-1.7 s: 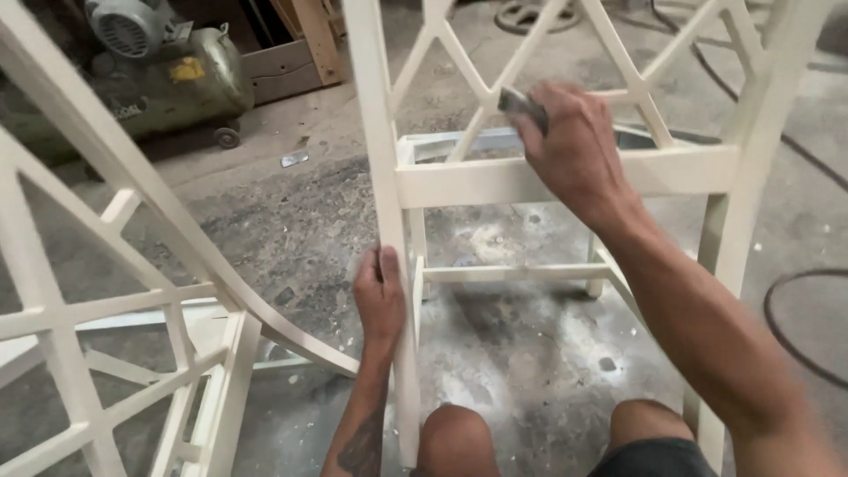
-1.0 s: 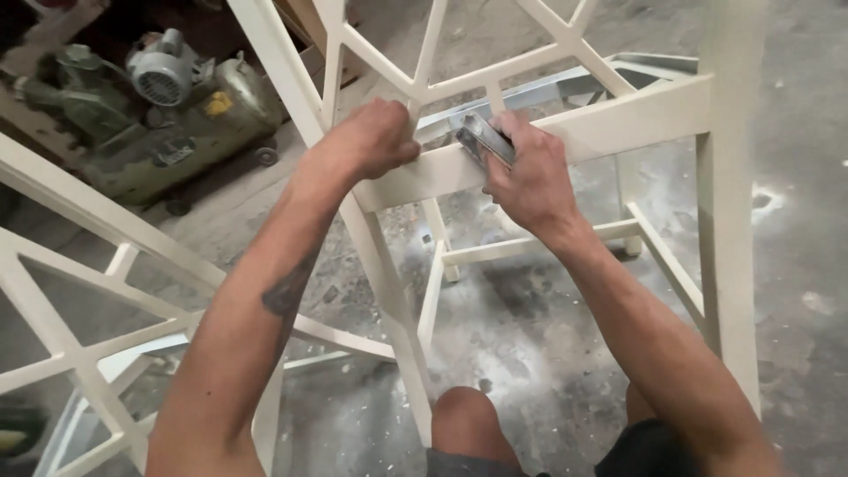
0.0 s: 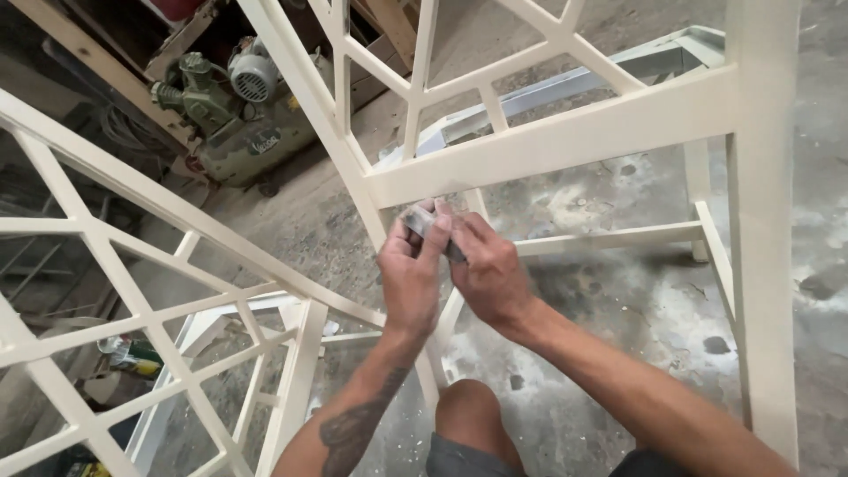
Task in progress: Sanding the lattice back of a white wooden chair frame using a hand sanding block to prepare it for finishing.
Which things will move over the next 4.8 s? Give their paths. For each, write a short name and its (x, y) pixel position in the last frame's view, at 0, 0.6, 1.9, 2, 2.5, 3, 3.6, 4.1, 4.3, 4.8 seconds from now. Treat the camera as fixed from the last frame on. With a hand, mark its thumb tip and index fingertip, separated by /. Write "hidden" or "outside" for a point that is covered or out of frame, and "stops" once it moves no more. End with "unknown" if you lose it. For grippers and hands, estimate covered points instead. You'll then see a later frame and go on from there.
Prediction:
gray sanding block: (431, 228) (450, 203) (437, 126) (440, 122) (438, 133) (408, 111) (386, 156) (418, 108) (415, 114) (405, 30)
left hand: (447, 214)/(441, 202) (464, 198)/(457, 204) (314, 116)/(329, 125) (316, 118)/(329, 127) (313, 123)/(327, 129) (309, 127)/(324, 134) (312, 127)/(325, 137) stops
right hand: (445, 231)/(437, 224) (488, 189)/(494, 163) (437, 120)/(430, 119) (440, 121)/(431, 119) (426, 144)/(439, 122) (396, 122)/(400, 96) (388, 154)/(397, 184) (441, 105)/(394, 89) (445, 105)/(396, 92) (443, 52)/(391, 18)

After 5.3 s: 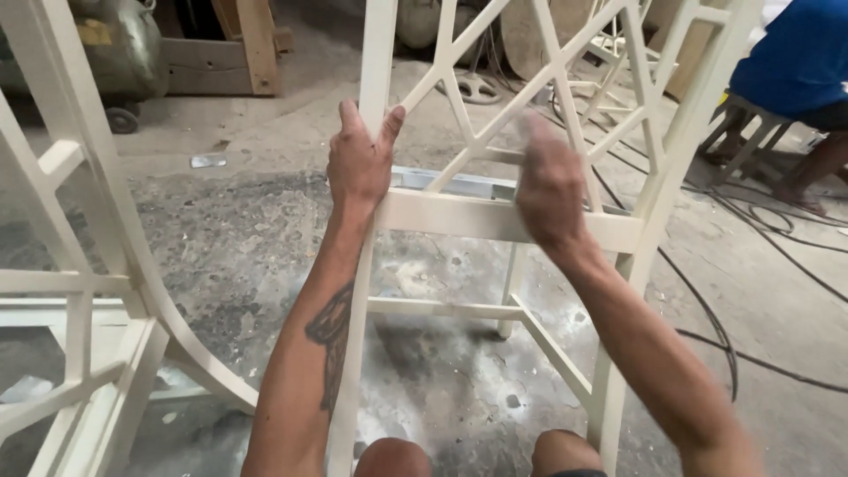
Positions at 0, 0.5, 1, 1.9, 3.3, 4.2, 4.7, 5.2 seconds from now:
gray sanding block: (541, 113) (566, 88) (559, 101) (554, 103) (533, 103) (540, 97) (563, 134) (513, 163)
left hand: (403, 106)/(370, 116) (403, 107)/(369, 118) (401, 114)/(367, 128) (401, 111)/(368, 120) (404, 116)/(369, 130) (408, 115)/(373, 128) (489, 145)/(451, 109) (510, 139)/(494, 148)
right hand: (525, 150)/(516, 111) (565, 95)/(569, 91) (556, 94)/(553, 113) (547, 102)/(552, 117) (567, 121)/(533, 83) (562, 116)/(535, 70) (590, 124)/(582, 104) (497, 196)/(515, 164)

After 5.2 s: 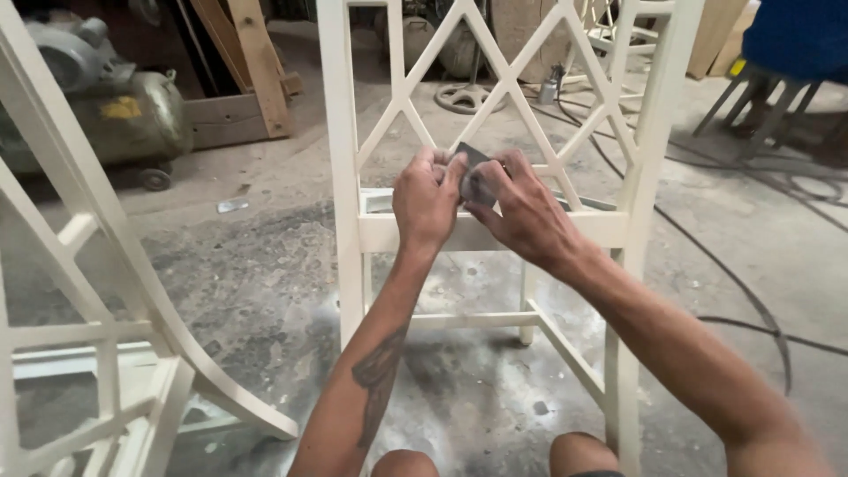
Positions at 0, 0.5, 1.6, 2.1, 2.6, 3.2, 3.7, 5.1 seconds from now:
gray sanding block: (476, 175) (509, 73) (520, 76) hidden hidden (590, 154) (516, 90) (464, 153)
left hand: (465, 154)/(455, 163) (445, 186)/(427, 194) (441, 204)/(440, 208) (434, 186)/(414, 203) (440, 179)/(421, 202) (538, 129)/(499, 93) (476, 172)/(469, 140) (444, 191)/(434, 181)
right hand: (467, 207)/(478, 175) (521, 94)/(493, 83) (529, 96)/(492, 83) unknown

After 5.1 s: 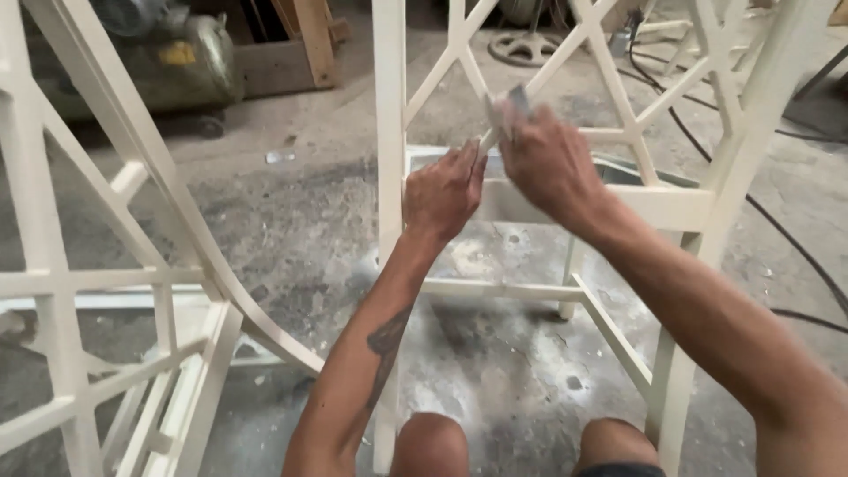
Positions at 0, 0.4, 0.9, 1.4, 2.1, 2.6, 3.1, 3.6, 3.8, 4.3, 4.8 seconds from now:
gray sanding block: (514, 109) (523, 114) (505, 122) (627, 149) (651, 146) (523, 156) (496, 111) (532, 70) (526, 72) (544, 53) (531, 144)
left hand: (487, 153)/(477, 140) (487, 154)/(478, 144) (484, 156)/(477, 146) (560, 89)/(563, 56) (540, 81)/(524, 89) (532, 160)/(532, 190) (515, 124)/(495, 101) (558, 77)/(531, 88) (554, 80)/(522, 93) (556, 71)/(537, 77) (545, 136)/(538, 141)
right hand: (496, 138)/(497, 103) (494, 140)/(495, 109) (484, 150)/(500, 134) (610, 170)/(625, 130) (623, 165)/(632, 128) (569, 185)/(542, 189) (732, 107)/(774, 122) (728, 111)/(707, 144) (727, 111)/(708, 150) (719, 114)/(696, 157) (722, 113)/(717, 139)

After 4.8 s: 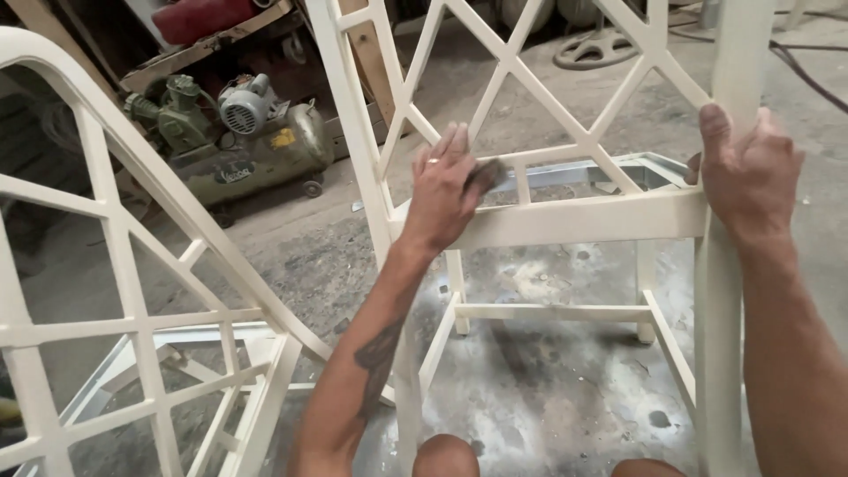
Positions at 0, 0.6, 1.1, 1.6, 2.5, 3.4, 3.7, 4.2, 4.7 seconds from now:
gray sanding block: (484, 175) (554, 191) (582, 191) (554, 140) (582, 157) (595, 186) (564, 203) (537, 230) (491, 162)
left hand: (491, 166)/(493, 170) (565, 189)/(557, 174) (600, 178)/(591, 182) (561, 139)/(562, 132) (539, 171)/(571, 142) (567, 200)/(569, 159) (556, 215)/(557, 192) (492, 214)/(511, 218) (390, 141)/(387, 151)
right hand: (704, 102)/(722, 127) (748, 119)/(785, 120) (762, 119)/(786, 122) (739, 101)/(761, 109) (728, 102)/(760, 115) (739, 111)/(794, 84) (688, 150)/(716, 104) (534, 249)/(540, 224) (490, 158)/(498, 163)

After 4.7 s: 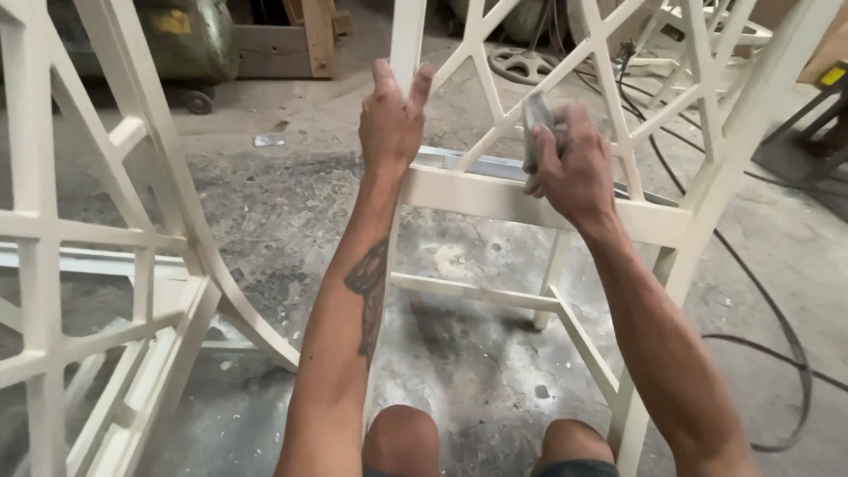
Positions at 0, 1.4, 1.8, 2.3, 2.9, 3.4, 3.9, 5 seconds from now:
gray sanding block: (538, 129) (517, 147) (516, 119) (524, 112) (495, 122) (487, 117) (483, 100) (505, 30)
left hand: (430, 68)/(405, 80) (422, 68)/(393, 71) (424, 69)/(394, 65) (429, 68)/(376, 40) (432, 67)/(379, 39) (429, 68)/(382, 50) (426, 70)/(397, 74) (421, 67)/(397, 81)
right hand: (539, 123)/(543, 132) (516, 137)/(526, 144) (517, 114)/(520, 126) (517, 107)/(517, 115) (508, 122)/(502, 116) (500, 125)/(498, 124) (495, 102)/(470, 88) (501, 30)/(501, 25)

